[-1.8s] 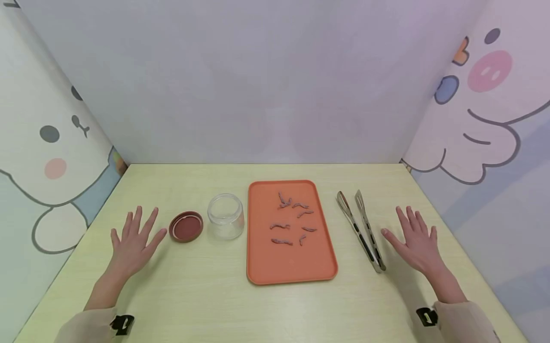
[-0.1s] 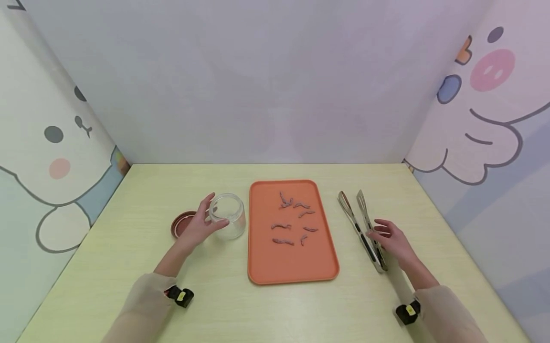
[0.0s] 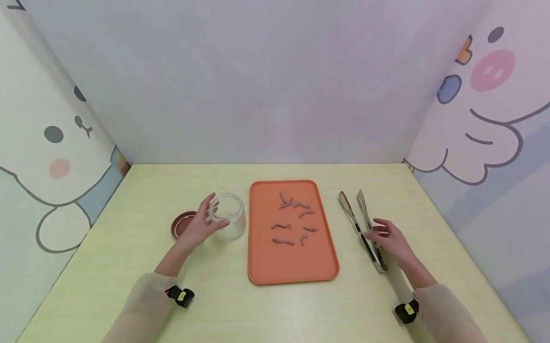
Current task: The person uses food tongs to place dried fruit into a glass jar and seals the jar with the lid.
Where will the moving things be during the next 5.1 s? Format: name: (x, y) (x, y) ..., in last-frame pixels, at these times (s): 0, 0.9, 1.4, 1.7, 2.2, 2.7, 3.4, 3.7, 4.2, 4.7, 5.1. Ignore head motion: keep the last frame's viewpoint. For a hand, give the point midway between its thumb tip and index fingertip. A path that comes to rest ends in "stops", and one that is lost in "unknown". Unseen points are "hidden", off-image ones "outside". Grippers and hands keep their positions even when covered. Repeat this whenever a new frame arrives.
metal food tongs: (366, 232) (369, 226) (372, 222) (372, 214) (369, 209) (354, 207) (338, 209) (335, 211) (335, 211) (334, 213) (338, 210)
right hand: (374, 227) (377, 227) (378, 227) (380, 223) (378, 217) (361, 214) (343, 214) (340, 215) (339, 216) (339, 217) (344, 214)

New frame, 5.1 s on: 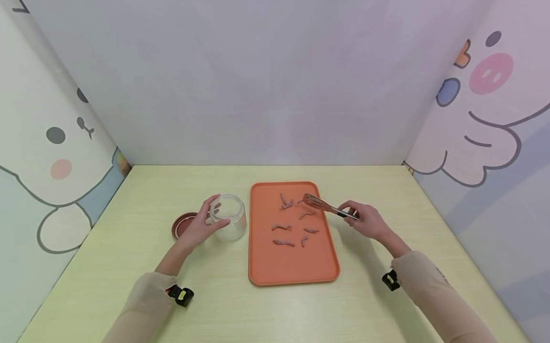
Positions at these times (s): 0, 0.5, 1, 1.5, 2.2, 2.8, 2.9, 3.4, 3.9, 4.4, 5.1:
metal food tongs: (339, 212) (335, 201) (321, 195) (296, 199) (272, 207) (282, 202) (291, 199) (314, 196) (315, 212) (312, 218) (313, 218)
dried fruit strip: (302, 200) (296, 188) (277, 182) (250, 189) (227, 201) hidden hidden hidden hidden hidden hidden
right hand: (344, 216) (342, 207) (327, 200) (303, 205) (277, 213) (286, 207) (295, 204) (319, 202) (320, 218) (317, 223) (318, 223)

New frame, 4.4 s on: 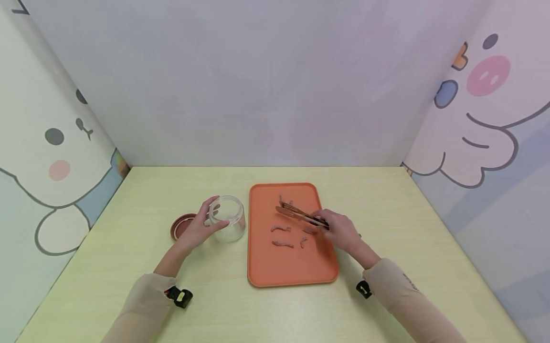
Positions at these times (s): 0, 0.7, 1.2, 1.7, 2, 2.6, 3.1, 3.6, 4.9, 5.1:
metal food tongs: (311, 219) (313, 219) (317, 212) (317, 205) (313, 200) (290, 201) (269, 210) (267, 214) (324, 212) (326, 211)
dried fruit strip: (287, 207) (286, 207) (288, 198) (286, 190) (281, 183) (254, 186) (232, 199) hidden hidden hidden
right hand: (316, 224) (317, 224) (323, 218) (323, 211) (320, 207) (297, 207) (277, 216) (272, 221) (329, 219) (331, 220)

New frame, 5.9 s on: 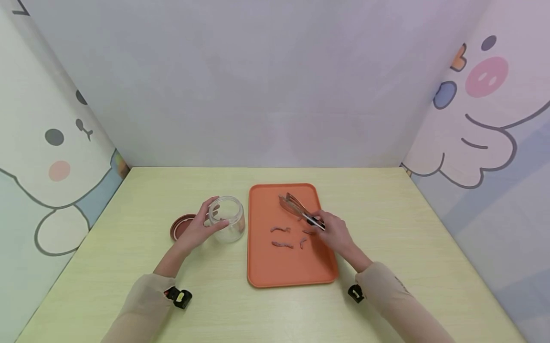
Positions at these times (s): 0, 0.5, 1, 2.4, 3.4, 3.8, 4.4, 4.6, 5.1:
metal food tongs: (308, 216) (306, 217) (306, 219) (323, 212) (301, 212) (284, 219) (268, 224) (270, 221) (295, 209)
dried fruit strip: (281, 201) (281, 201) (280, 201) (289, 188) (257, 187) (238, 198) (223, 205) hidden hidden
right hand: (312, 224) (309, 225) (311, 226) (328, 220) (307, 222) (290, 228) (273, 232) (275, 230) (299, 217)

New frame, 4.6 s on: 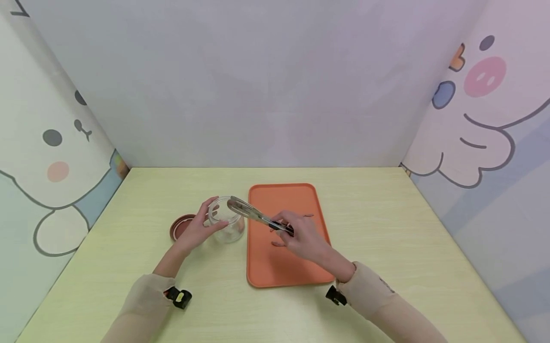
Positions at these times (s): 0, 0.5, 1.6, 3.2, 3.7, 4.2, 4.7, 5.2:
metal food tongs: (269, 221) (293, 209) (325, 227) (319, 240) (321, 236) (328, 224) (329, 210) (317, 210)
dried fruit strip: (280, 229) (280, 229) (280, 229) (279, 227) (281, 220) (287, 203) (284, 186) (269, 188)
right hand: (274, 230) (298, 217) (331, 236) (327, 250) (329, 245) (335, 232) (335, 218) (323, 218)

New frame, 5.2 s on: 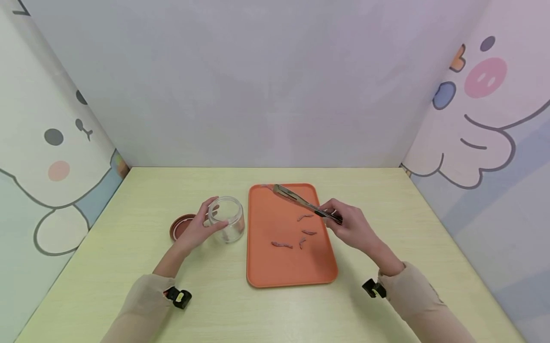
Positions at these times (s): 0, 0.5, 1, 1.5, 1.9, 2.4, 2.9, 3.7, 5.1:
metal food tongs: (317, 211) (298, 219) (280, 221) (281, 220) (293, 215) (314, 215) (328, 225) (329, 246) (326, 241)
dried fruit strip: (269, 188) (249, 200) (231, 205) hidden hidden hidden hidden hidden hidden
right hand: (323, 219) (304, 228) (287, 230) (286, 228) (299, 223) (320, 223) (335, 233) (338, 254) (334, 249)

